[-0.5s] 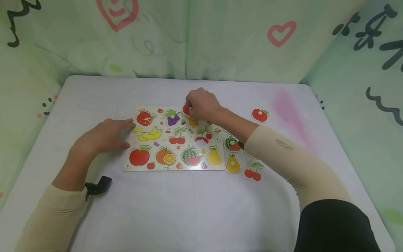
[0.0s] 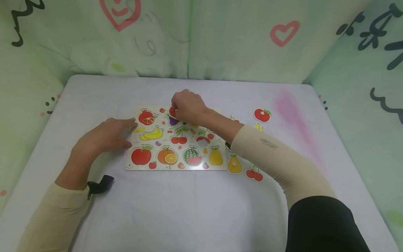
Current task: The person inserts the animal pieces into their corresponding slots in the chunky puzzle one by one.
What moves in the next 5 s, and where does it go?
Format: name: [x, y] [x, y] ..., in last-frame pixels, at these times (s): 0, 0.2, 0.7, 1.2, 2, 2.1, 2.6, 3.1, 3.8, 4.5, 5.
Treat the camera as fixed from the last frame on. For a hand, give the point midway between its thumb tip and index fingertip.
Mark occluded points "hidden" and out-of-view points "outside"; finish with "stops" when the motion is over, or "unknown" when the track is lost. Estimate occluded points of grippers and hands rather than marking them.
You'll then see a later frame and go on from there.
red pomegranate puzzle piece: [174, 112] [167, 113] [154, 116] [146, 117] [143, 118] [143, 118] [143, 118] [143, 117] stops
right hand: [180, 113] [174, 114] [159, 115] [152, 117] [150, 118] [150, 117] [149, 117] [150, 117] [159, 115] [182, 115] [205, 112]

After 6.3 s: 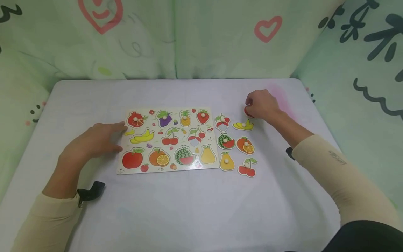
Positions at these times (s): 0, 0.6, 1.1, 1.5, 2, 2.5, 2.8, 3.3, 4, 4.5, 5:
red apple puzzle piece: [250, 111] [250, 110] [245, 109] [234, 109] [215, 113] [188, 124] [174, 133] [152, 147] [132, 158] stops
right hand: [251, 107] [254, 110] [251, 109] [240, 109] [221, 112] [195, 123] [181, 131] [158, 144] [138, 154] [133, 156] [132, 156]

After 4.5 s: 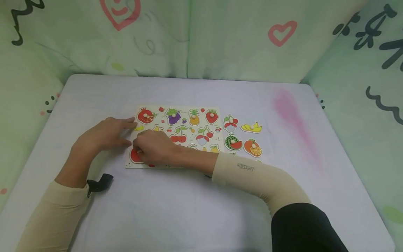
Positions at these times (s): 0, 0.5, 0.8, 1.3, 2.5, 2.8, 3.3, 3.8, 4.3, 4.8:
right hand: [142, 152] [141, 151] [141, 152] [140, 152] [141, 152] [144, 151] [173, 137] [202, 129] [229, 122] [233, 123]

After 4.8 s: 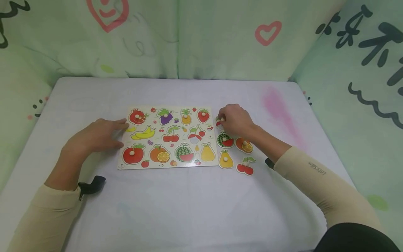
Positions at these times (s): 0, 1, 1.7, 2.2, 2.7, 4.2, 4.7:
red and white lychee puzzle piece: [220, 122] [206, 128] [195, 135] stops
right hand: [225, 121] [213, 123] [200, 130] [199, 132] [199, 133] [228, 124] [241, 123]

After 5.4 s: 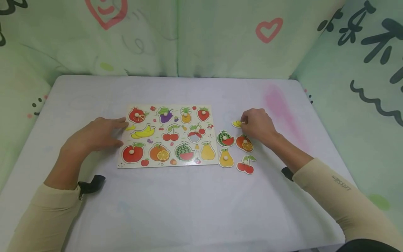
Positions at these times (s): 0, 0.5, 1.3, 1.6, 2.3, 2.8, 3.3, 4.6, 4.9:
yellow banana puzzle piece: [239, 124] [236, 123] [215, 123] [202, 124] [166, 129] [149, 132] [138, 134] stops
right hand: [246, 124] [242, 122] [222, 121] [210, 122] [175, 127] [157, 131] [151, 133] [144, 130] [145, 131]

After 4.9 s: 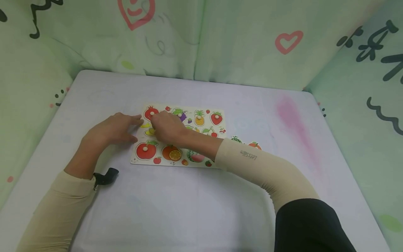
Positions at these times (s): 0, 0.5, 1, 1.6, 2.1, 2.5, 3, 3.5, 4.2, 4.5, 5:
watermelon puzzle piece: [237, 139] [237, 139] [237, 139] [237, 139] [237, 139] [237, 139] [237, 139] [240, 146] [234, 145] [228, 146] [214, 149]
right hand: [159, 130] [168, 130] [184, 130] [205, 130] [219, 134] [232, 136] [239, 142] [238, 144] [233, 143] [228, 144] [216, 149]

